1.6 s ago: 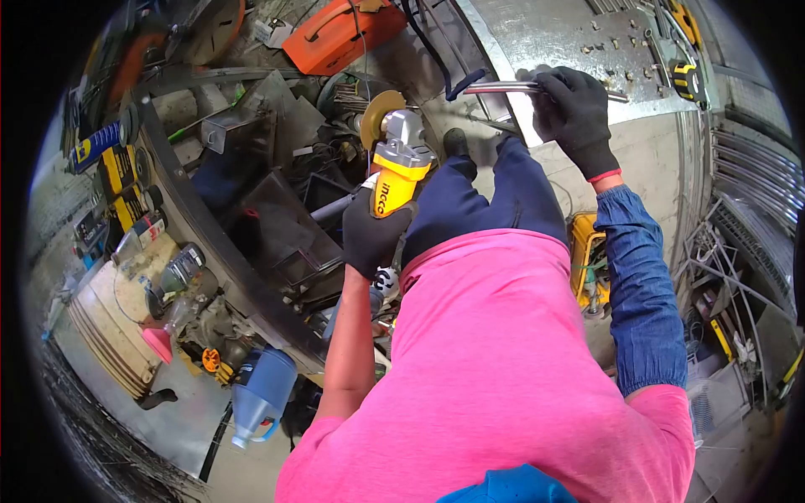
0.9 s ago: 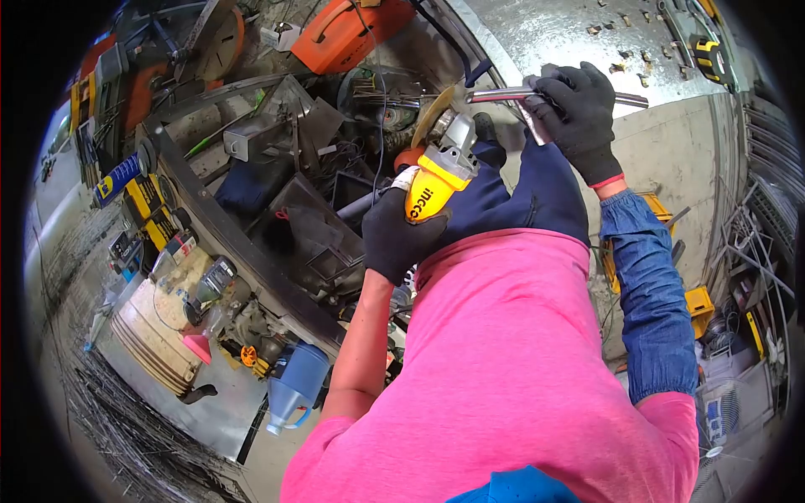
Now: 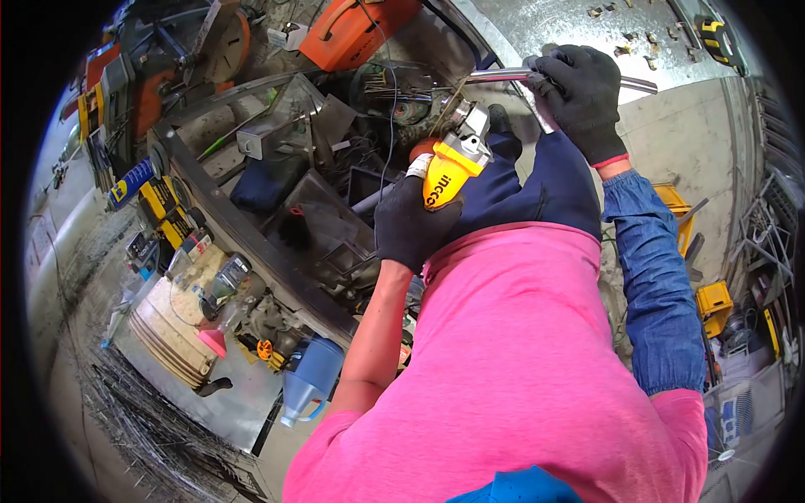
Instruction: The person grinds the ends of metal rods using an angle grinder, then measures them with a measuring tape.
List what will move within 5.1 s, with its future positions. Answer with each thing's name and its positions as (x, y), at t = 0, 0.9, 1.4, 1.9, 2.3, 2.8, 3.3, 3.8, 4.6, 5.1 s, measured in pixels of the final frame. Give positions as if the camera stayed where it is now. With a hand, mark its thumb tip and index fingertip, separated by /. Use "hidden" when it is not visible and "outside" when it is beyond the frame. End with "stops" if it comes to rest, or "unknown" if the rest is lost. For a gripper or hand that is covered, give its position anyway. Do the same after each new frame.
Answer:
yellow angle grinder: (447, 174) (450, 169) (450, 168) (447, 171) (449, 168) (453, 166) (390, 175) (362, 184) (337, 200) (339, 159)
slightly curved steel tube: (561, 77) (567, 77) (568, 78) (569, 78) (569, 79) (570, 80) (567, 84) (564, 29) outside (568, 23)
left hand: (457, 199)/(425, 158) (461, 201)/(427, 155) (463, 199)/(427, 155) (461, 200)/(425, 157) (462, 198)/(428, 157) (467, 198)/(431, 153) (409, 195)/(381, 174) (386, 202)/(371, 189) (358, 211)/(350, 205) (359, 182)/(356, 168)
right hand: (532, 76)/(536, 62) (536, 80)/(535, 63) (533, 81)/(536, 63) (533, 82)/(536, 64) (534, 83)/(536, 65) (535, 81)/(536, 64) (538, 91)/(538, 69) (551, 6)/outside outside (619, 51)/(592, 56)

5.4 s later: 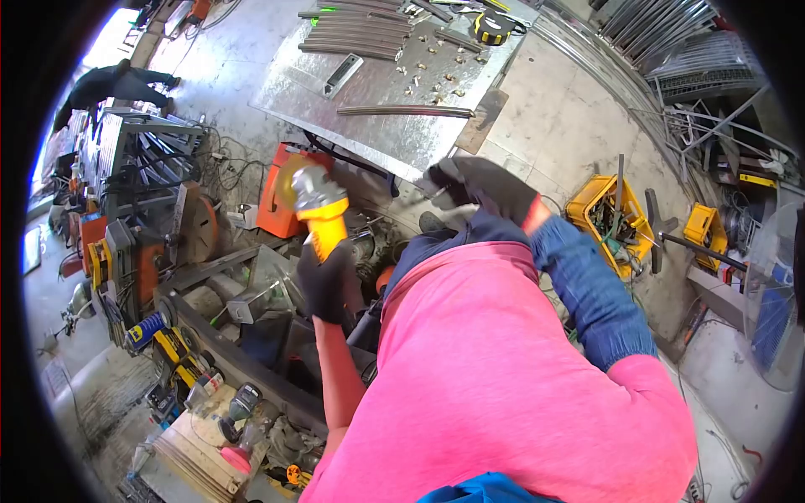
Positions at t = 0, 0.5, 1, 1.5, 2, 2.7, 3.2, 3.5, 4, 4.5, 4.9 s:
yellow angle grinder: (326, 228) (524, 162) (511, 176) (504, 182) (498, 183) (499, 182) (496, 184) (497, 182) (499, 183) (497, 178) (506, 185)
left hand: (340, 242)/(332, 233) (501, 180)/(495, 151) (433, 126)/(442, 106) (439, 130)/(443, 116) stops
right hand: (446, 156)/(431, 173) (527, 155)/(509, 150) (508, 174)/(499, 172) (500, 181)/(492, 180) (487, 180)/(485, 174) (486, 180)/(485, 175) (483, 184)/(482, 177) (484, 181)/(482, 175) (485, 184)/(484, 178) (484, 181)/(483, 174) (496, 186)/(494, 182)

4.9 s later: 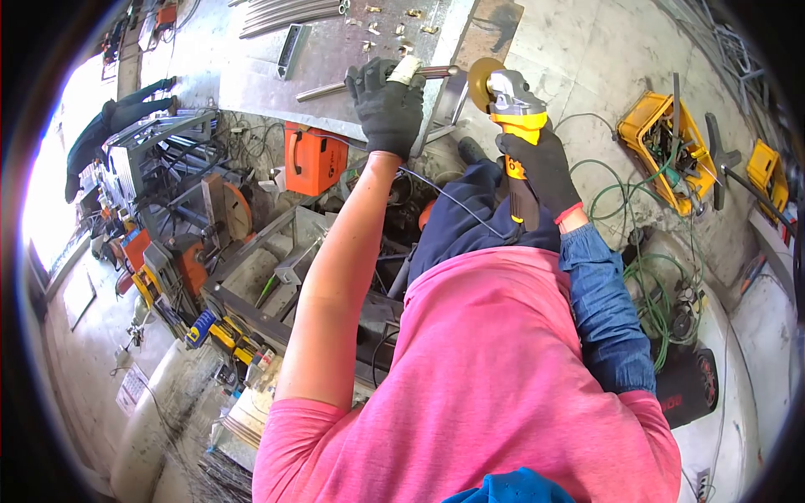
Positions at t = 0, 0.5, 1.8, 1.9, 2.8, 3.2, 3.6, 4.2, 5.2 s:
yellow angle grinder: (519, 136) (506, 135) (529, 122) (531, 123) (546, 132) (546, 130) (547, 127) (544, 131) (544, 133)
slightly curved steel tube: (376, 78) (375, 78) (396, 74) (401, 72) (406, 65) (417, 60) stops
left hand: (422, 80)/(414, 62) (420, 80)/(412, 61) (439, 82)/(433, 60) (440, 82)/(437, 56) (435, 78)/(446, 51) (460, 73)/(468, 50) (461, 71)/(463, 50) stops
right hand: (505, 140)/(506, 131) (487, 142)/(489, 128) (514, 121)/(514, 114) (518, 121)/(517, 114) (532, 132)/(531, 124) (531, 132)/(532, 124) (533, 129)/(532, 121) (528, 131)/(527, 125) (526, 133)/(527, 125)

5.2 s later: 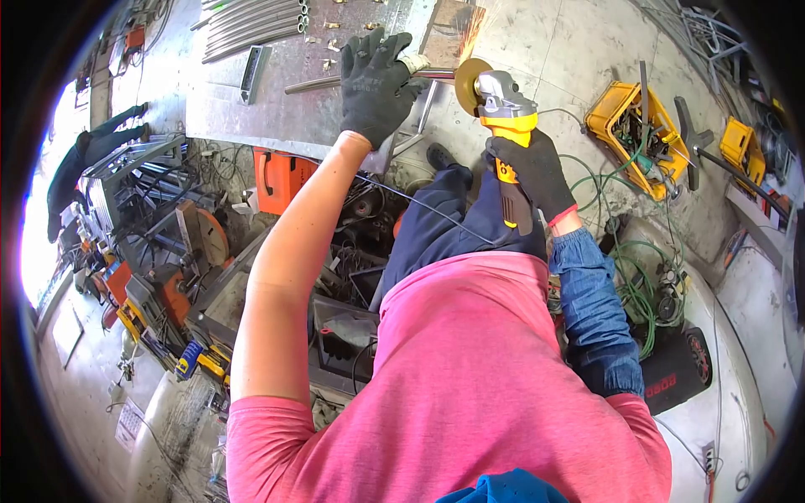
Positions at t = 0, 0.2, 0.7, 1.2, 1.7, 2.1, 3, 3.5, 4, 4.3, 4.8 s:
yellow angle grinder: (509, 138) (511, 121) (508, 131) (512, 138) (523, 134) (508, 137) (499, 133) (499, 133) (498, 136) (505, 134) (498, 130)
right hand: (491, 141)/(492, 131) (493, 127)/(493, 120) (492, 136)/(492, 127) (497, 143)/(497, 131) (507, 136)/(507, 125) (494, 143)/(492, 131) (482, 134)/(484, 120) (483, 138)/(482, 120) (482, 142)/(484, 127) (488, 140)/(491, 128) (482, 138)/(482, 122)

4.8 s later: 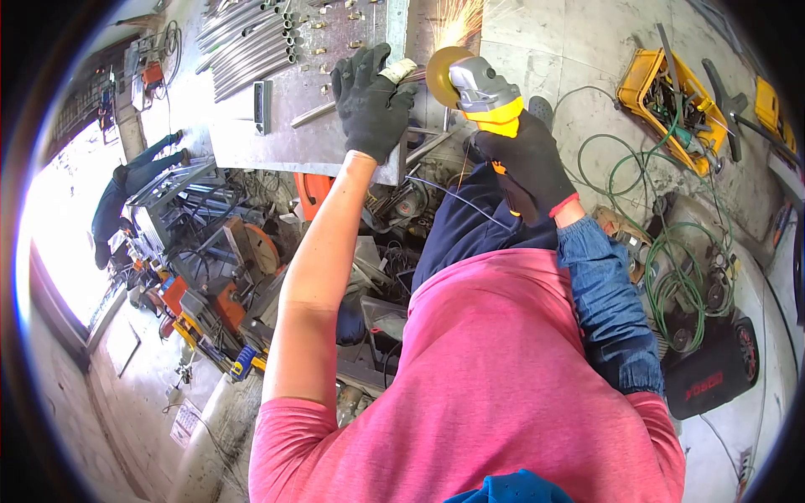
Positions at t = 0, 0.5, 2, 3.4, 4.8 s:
yellow angle grinder: (498, 126) (500, 129) (512, 128) (517, 130) (496, 126)
right hand: (481, 138)/(482, 120) (482, 141)/(485, 123) (492, 138)/(497, 119) (499, 141)/(499, 126) (480, 145)/(480, 121)

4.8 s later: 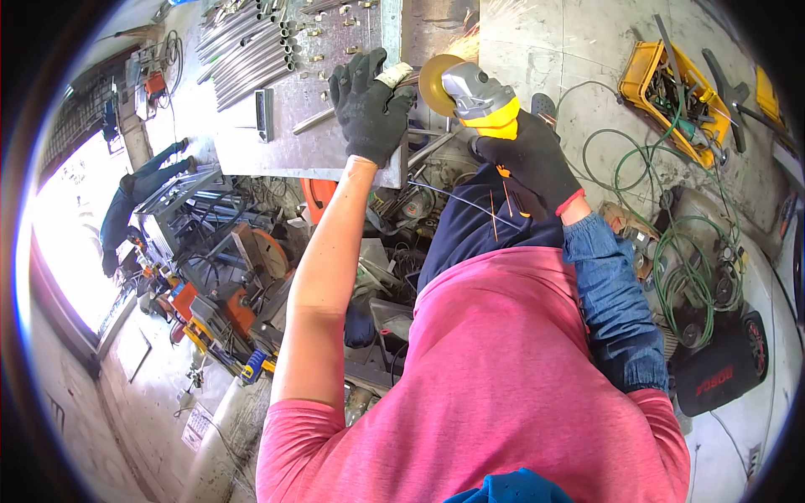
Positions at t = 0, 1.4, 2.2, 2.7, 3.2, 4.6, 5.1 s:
yellow angle grinder: (496, 127) (541, 128) (582, 125) (580, 131) (581, 137) (582, 143) (599, 143)
slightly curved steel tube: (365, 97) (365, 97) (347, 130) (356, 126) (361, 127) (328, 86) (337, 97)
left hand: (408, 92)/(407, 68) (406, 96)/(406, 71) (375, 123)/(370, 99) (391, 121)/(389, 95) (393, 123)/(395, 97) (385, 65)/(392, 58) (374, 70)/(374, 62)
right hand: (480, 146)/(480, 122) (520, 136)/(520, 127) (572, 122)/(569, 112) (568, 130)/(565, 123) (567, 135)/(565, 129) (574, 141)/(570, 131) (593, 143)/(588, 132)

